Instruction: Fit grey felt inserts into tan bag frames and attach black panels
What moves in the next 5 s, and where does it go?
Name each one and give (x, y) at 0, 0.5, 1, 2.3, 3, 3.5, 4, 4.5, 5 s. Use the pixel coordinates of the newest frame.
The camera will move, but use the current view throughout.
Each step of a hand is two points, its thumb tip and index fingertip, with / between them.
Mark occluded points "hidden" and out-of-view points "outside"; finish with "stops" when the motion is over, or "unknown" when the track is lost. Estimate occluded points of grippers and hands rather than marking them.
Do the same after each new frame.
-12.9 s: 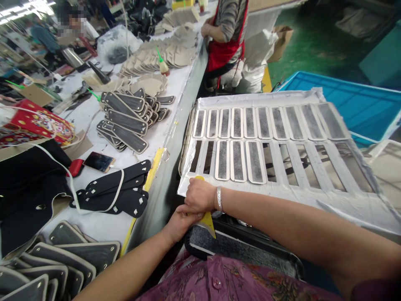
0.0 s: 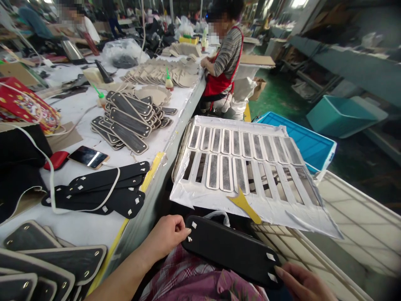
black studded base panel: (231, 252) (224, 250) (230, 250) (231, 253) (232, 250) (243, 256) (234, 251) (234, 255) (233, 250)
black bag body with tan lining: (238, 227) (225, 221) (232, 231) (233, 232) (232, 227) (250, 231) (236, 228) (236, 230) (234, 225)

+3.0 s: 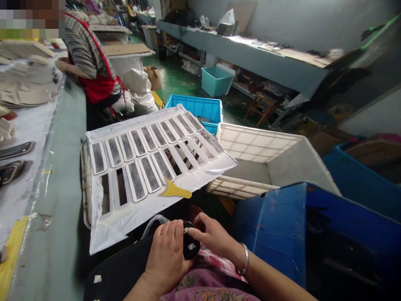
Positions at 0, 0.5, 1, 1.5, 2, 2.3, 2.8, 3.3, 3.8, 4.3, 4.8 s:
black studded base panel: (137, 262) (150, 256) (141, 259) (139, 264) (139, 260) (134, 264) (124, 270) (118, 269) (118, 274) (125, 271) (133, 261)
black bag body with tan lining: (132, 238) (153, 224) (138, 234) (136, 237) (137, 232) (134, 233) (122, 243) (117, 241) (123, 247) (133, 242) (136, 283)
left hand: (190, 249)/(184, 223) (155, 284)/(148, 233) (131, 287)/(131, 246) (134, 298)/(127, 248) (132, 287)/(130, 247) (131, 294)/(126, 246) outside/(92, 261) outside/(85, 262) outside/(87, 268) (74, 291)/(89, 259) (118, 242)/(123, 241)
right hand: (190, 231)/(195, 230) (186, 230)/(184, 216) (156, 281)/(144, 240) (154, 288)/(145, 239) (148, 284)/(147, 238) (140, 259)/(151, 240) (119, 261)/(128, 246) (87, 286)/(104, 259) outside/(89, 263) outside/(81, 263) (132, 237)/(146, 230)

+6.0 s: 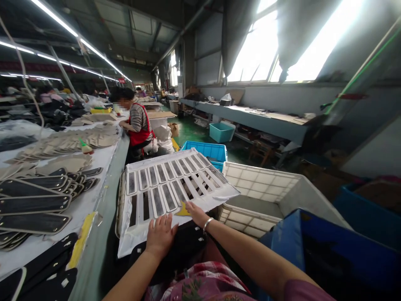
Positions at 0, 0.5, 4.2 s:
left hand: (176, 224)/(172, 215) (189, 249)/(190, 220) unknown
right hand: (185, 205)/(184, 206) (199, 230)/(190, 247) unknown

